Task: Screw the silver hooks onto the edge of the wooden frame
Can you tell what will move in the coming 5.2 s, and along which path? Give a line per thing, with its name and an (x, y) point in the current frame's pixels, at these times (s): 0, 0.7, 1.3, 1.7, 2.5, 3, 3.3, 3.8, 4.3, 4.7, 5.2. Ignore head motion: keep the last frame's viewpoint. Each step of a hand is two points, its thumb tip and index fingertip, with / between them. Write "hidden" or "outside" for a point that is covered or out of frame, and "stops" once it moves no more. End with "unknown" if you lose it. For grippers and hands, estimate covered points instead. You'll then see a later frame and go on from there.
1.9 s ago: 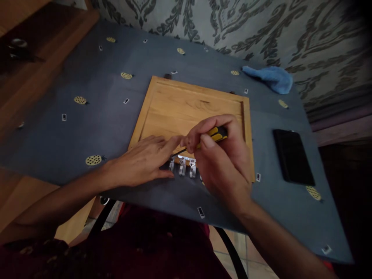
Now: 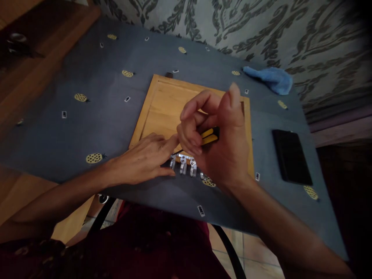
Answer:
yellow and black screwdriver: (198, 141) (194, 140) (195, 135) (201, 142) (207, 140) (197, 150) (201, 148) (199, 146) (199, 149) (197, 145) (208, 144)
left hand: (175, 171)/(176, 151) (175, 172)/(180, 145) (175, 171)/(184, 140) (174, 171)/(179, 151) (176, 171)/(184, 140) (175, 171)/(184, 137) (174, 172)/(185, 135) stops
right hand: (214, 84)/(186, 121) (198, 95)/(189, 122) (209, 90)/(194, 111) (199, 103)/(183, 125) (210, 98)/(196, 98) (206, 131)/(186, 133) (207, 153)/(195, 139) (191, 149)/(195, 139) (196, 157)/(189, 146) (186, 151)/(190, 145) (200, 143)/(206, 139)

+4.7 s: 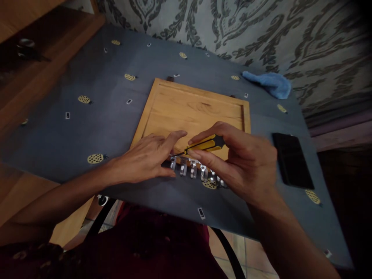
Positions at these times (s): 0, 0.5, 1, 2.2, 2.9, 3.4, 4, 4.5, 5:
yellow and black screwdriver: (198, 146) (208, 145) (200, 147) (197, 146) (196, 147) (196, 146) (220, 143) (226, 142) (286, 153)
left hand: (174, 172)/(186, 135) (175, 173)/(186, 135) (174, 173)/(186, 135) (175, 172)/(186, 137) (175, 172)/(186, 136) (176, 171)/(187, 137) (175, 173)/(186, 136) (174, 173)/(186, 137) (169, 141)/(171, 126)
right hand: (187, 151)/(190, 146) (200, 144)/(206, 140) (191, 150)/(195, 142) (188, 147)/(204, 147) (184, 145)/(204, 151) (184, 142)/(209, 155) (209, 132)/(231, 149) (218, 132)/(234, 147) (288, 142)/(295, 157)

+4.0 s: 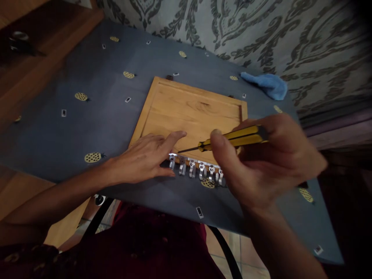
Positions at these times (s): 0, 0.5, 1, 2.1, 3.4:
yellow and black screwdriver: (223, 142) (228, 141) (285, 152) (239, 146) (202, 118)
left hand: (175, 172)/(185, 135) (174, 172)/(186, 137) (169, 140)/(170, 125) (148, 105)/(145, 104) (155, 103)/(147, 102)
right hand: (211, 131)/(232, 148) (220, 131)/(235, 146) (287, 142)/(294, 157) (237, 150)/(239, 145) (240, 129)/(238, 121)

